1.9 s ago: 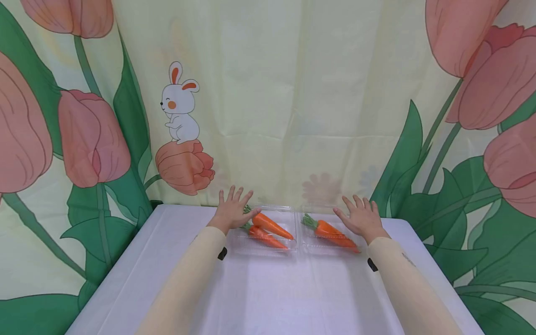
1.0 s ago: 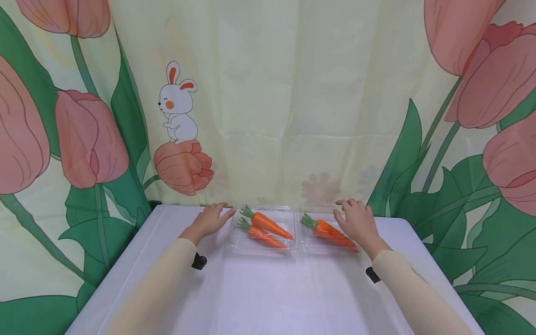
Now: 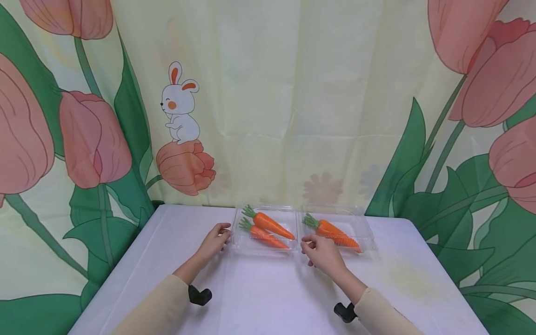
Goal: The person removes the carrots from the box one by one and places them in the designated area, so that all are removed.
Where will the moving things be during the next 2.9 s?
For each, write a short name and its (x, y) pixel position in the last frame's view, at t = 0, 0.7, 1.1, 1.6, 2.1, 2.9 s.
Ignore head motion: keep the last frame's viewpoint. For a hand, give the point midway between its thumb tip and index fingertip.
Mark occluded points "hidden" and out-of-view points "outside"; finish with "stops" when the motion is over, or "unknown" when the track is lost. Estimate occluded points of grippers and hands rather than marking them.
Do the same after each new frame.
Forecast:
clear plastic clamshell box: (265, 231) (263, 233) (261, 244) (265, 256) (270, 267) (270, 274)
orange toy carrot: (268, 223) (267, 225) (265, 237) (268, 247) (273, 257) (275, 264)
orange toy carrot: (264, 235) (263, 239) (260, 250) (264, 262) (270, 273) (272, 280)
left hand: (232, 230) (229, 241) (224, 254) (228, 272) (231, 286) (233, 300)
right hand: (305, 245) (303, 250) (302, 260) (308, 273) (315, 288) (317, 296)

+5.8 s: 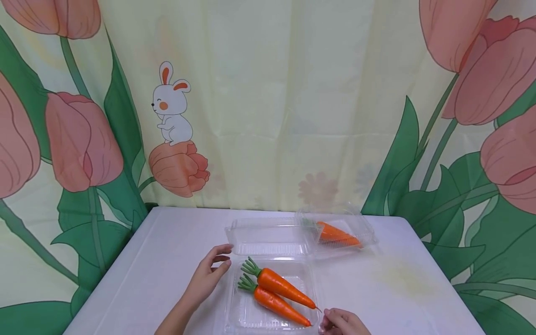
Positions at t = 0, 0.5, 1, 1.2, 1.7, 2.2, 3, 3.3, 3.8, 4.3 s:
orange toy carrot: (278, 284) (278, 284) (278, 284) (278, 284) (278, 284) (265, 286) (264, 286) (263, 285) (270, 277) (288, 277)
left hand: (234, 255) (231, 254) (230, 260) (229, 262) stops

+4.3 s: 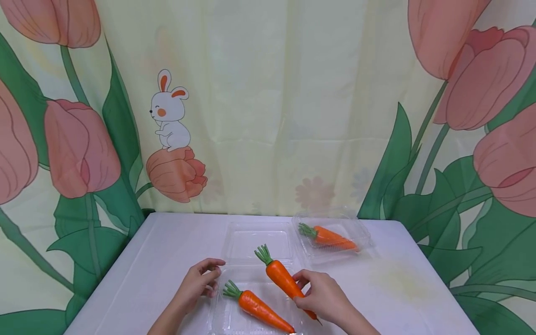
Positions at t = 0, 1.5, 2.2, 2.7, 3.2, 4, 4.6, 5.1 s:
orange toy carrot: (286, 281) (340, 297) (338, 300) stops
right hand: (296, 296) (350, 311) (346, 309) (348, 302) (343, 290) (299, 272) (256, 286) (258, 307)

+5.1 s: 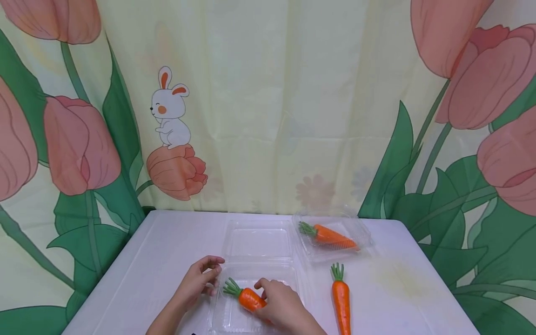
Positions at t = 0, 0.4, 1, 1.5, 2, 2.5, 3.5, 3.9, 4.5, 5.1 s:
orange toy carrot: (258, 305) (258, 305) (258, 307) (257, 300) (261, 280) (266, 275) (313, 285) (345, 290) (361, 297) (360, 300)
right hand: (257, 305) (261, 312) (260, 315) (258, 307) (262, 284) (270, 269) (318, 277) (350, 284) (367, 298) (366, 303)

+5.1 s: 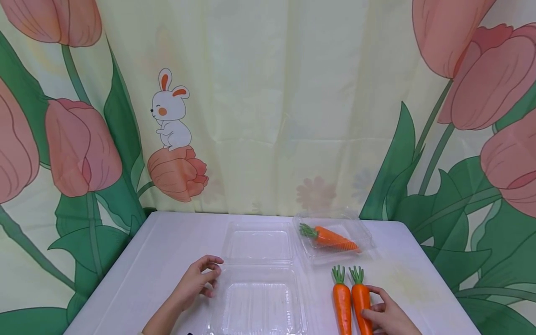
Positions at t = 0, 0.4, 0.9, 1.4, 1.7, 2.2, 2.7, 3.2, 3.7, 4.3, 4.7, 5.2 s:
clear plastic clamshell box: (258, 286) (258, 286) (258, 286) (258, 286) (258, 286) (258, 286) (238, 284) (224, 280) (202, 275) (184, 270) stops
clear plastic clamshell box: (334, 238) (334, 238) (334, 238) (334, 238) (334, 238) (334, 238) (334, 239) (323, 240) (307, 241) (285, 243) (280, 243) (280, 244)
orange toy carrot: (329, 237) (329, 237) (329, 237) (329, 237) (329, 237) (329, 237) (329, 238) (320, 239) (306, 240) (283, 244) (277, 244) (277, 245)
left hand: (223, 267) (223, 269) (220, 269) (208, 267) (217, 266) (279, 296) (294, 312) (276, 305) (250, 294) (226, 285) (227, 279) (243, 259)
right hand: (368, 306) (369, 302) (375, 285) (377, 263) (381, 251) (365, 235) (361, 236) (351, 237) (336, 240) (313, 247) (307, 251) (323, 248)

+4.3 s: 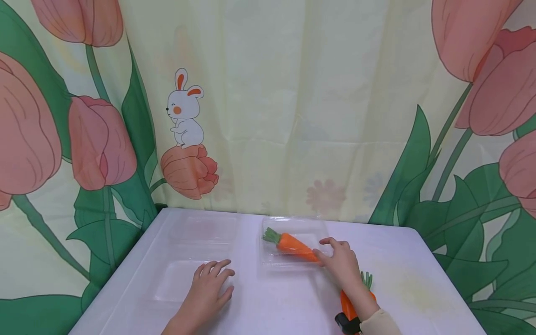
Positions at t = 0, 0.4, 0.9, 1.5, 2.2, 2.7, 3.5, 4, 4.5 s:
clear plastic clamshell box: (294, 244) (288, 244) (288, 244) (289, 245) (285, 249) stops
orange toy carrot: (291, 245) (286, 245) (286, 245) (285, 245) (282, 249) (282, 249) (281, 251) (282, 255) (281, 261)
left hand: (234, 283) (235, 277) (252, 258) (256, 260) (254, 264) (253, 267) (247, 263) (248, 264) (247, 271)
right hand: (322, 250) (316, 253) (331, 251) (331, 261) (327, 267) (327, 267) (325, 267) (332, 248) (332, 222)

